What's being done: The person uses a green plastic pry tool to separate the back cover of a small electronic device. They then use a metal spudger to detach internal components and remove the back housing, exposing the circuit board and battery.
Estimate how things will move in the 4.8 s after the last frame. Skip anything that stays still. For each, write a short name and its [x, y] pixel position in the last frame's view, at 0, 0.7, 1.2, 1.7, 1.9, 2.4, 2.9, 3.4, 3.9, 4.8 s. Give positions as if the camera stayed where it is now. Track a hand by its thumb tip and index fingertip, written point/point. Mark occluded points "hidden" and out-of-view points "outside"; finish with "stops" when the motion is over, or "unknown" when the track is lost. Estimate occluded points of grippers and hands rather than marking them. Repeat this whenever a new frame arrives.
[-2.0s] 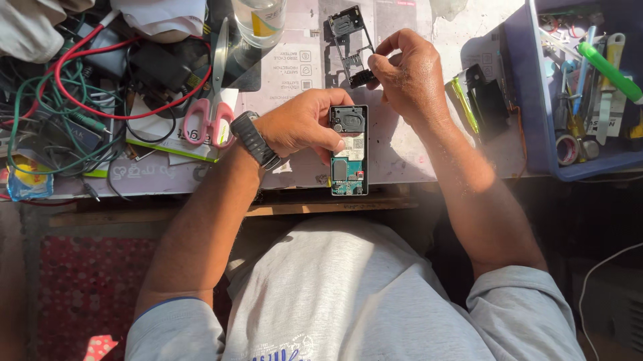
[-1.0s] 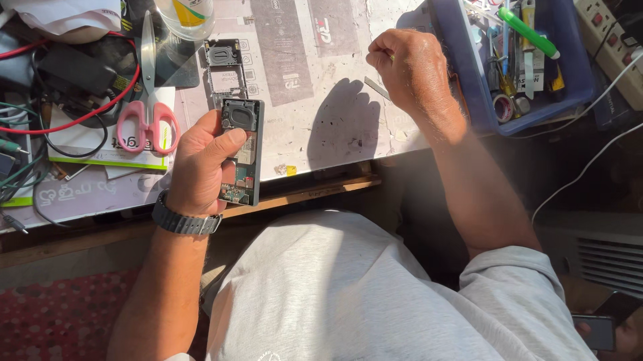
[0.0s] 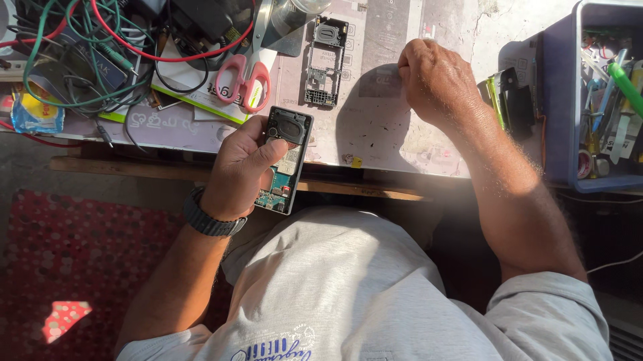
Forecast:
opened phone body with exposed circuit board: [282, 160] [245, 163] [254, 172] [338, 150] [339, 152] [336, 154] [334, 155] [281, 140] [266, 143] [264, 144]
black phone back cover: [514, 102] [514, 102] [514, 102] [514, 102] [514, 102] [522, 108] [512, 115] [446, 98] [343, 79] [340, 78]
flat black phone battery: [520, 108] [520, 108] [520, 108] [520, 108] hidden hidden hidden [465, 75] [353, 63] [362, 69]
left hand: [280, 143]/[286, 135] [236, 155]/[243, 111] [260, 166]/[262, 138] [348, 147]/[351, 116] [349, 150]/[353, 119] [347, 151]/[352, 118] [347, 149]/[351, 113] [290, 138]/[288, 107] [274, 136]/[273, 108] [274, 134]/[270, 101]
right hand: [404, 66]/[411, 67] [339, 91]/[345, 86] [414, 82]/[413, 81] [424, 104]/[423, 98] [485, 114]/[489, 100] [525, 123]/[550, 95] [503, 120]/[535, 85] [446, 77]/[463, 55] [344, 42]/[359, 43] [356, 39]/[369, 33]

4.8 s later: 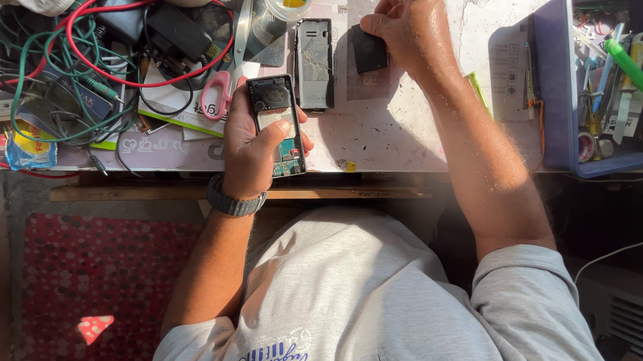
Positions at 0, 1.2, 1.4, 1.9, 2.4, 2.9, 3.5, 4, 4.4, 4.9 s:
black plastic inner phone frame: [320, 59] [320, 59] [320, 59] [320, 59] [320, 59] [320, 59] [320, 59] [310, 76] [346, 53] [359, 55]
flat black phone battery: [369, 48] [370, 55] [383, 47] [383, 47] [367, 56] [407, 49] [444, 43] stops
left hand: [286, 115]/[279, 83] [289, 117]/[280, 80] [295, 119]/[286, 85] [294, 120]/[285, 86] [289, 120]/[282, 87] [294, 123]/[290, 94] [294, 122]/[289, 93] [281, 117]/[258, 74] [281, 117]/[262, 80] [282, 118]/[263, 82]
right hand: [362, 16]/[374, 9] [370, 49]/[377, 42] [427, 75]/[429, 65] [417, 80]/[425, 83] [387, 73]/[390, 73] [374, 87]/[381, 88] [345, 91]/[349, 66] [315, 127]/[321, 62] [347, 108]/[349, 35] [367, 90]/[374, 28]

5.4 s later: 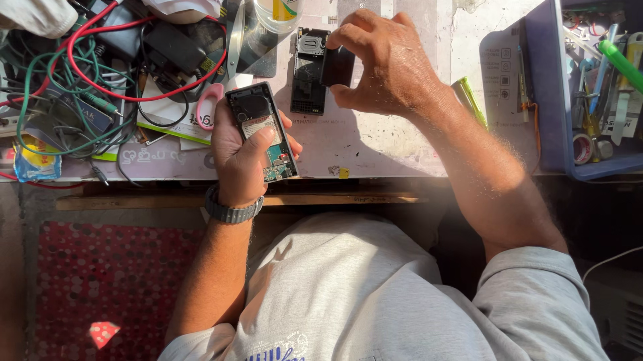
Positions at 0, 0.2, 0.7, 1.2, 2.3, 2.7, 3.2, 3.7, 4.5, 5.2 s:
opened phone body with exposed circuit board: [262, 132] [261, 131] [320, 130] [335, 103] [404, 87] [405, 88] [402, 95] [401, 100] stops
flat black phone battery: [339, 66] [305, 72] [324, 63] stops
thin flat metal pry blade: [449, 105] [449, 105] [449, 105] [449, 105] [431, 128] [436, 138] [467, 132] [460, 134] [412, 167] [476, 130]
left hand: [273, 120]/[259, 88] [271, 119]/[255, 87] [300, 115]/[330, 106] [322, 74]/[346, 74] [406, 41]/[441, 51] [397, 46]/[434, 61] [390, 55]/[425, 72] [387, 57]/[422, 76] stops
right hand: [345, 88]/[339, 46] [311, 92]/[303, 53] [474, 101]/[480, 76] [486, 104]/[484, 90] [451, 137]/[449, 120] [452, 145]/[453, 139] [463, 149]/[477, 116] [444, 151]/[469, 120] [399, 184]/[423, 161] [459, 142]/[486, 122]

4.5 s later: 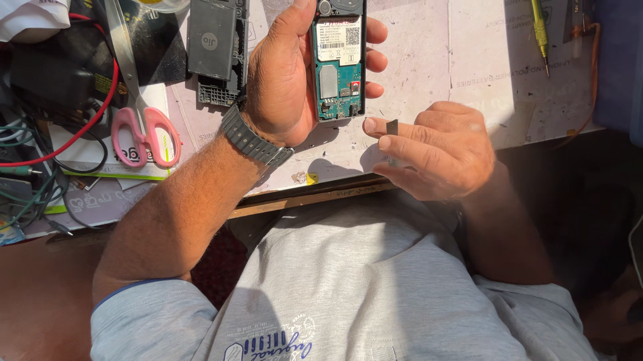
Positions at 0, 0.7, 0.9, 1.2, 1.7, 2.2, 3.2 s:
thin flat metal pry blade: [393, 132] [475, 64] [476, 62] [478, 60] [480, 61] [477, 64] [477, 66]
right hand: [374, 161]/[386, 133] [440, 93]/[477, 54] [445, 87]/[482, 46] [442, 83]/[482, 42] [441, 83]/[482, 44] [442, 83]/[480, 49] [454, 79]/[479, 50]

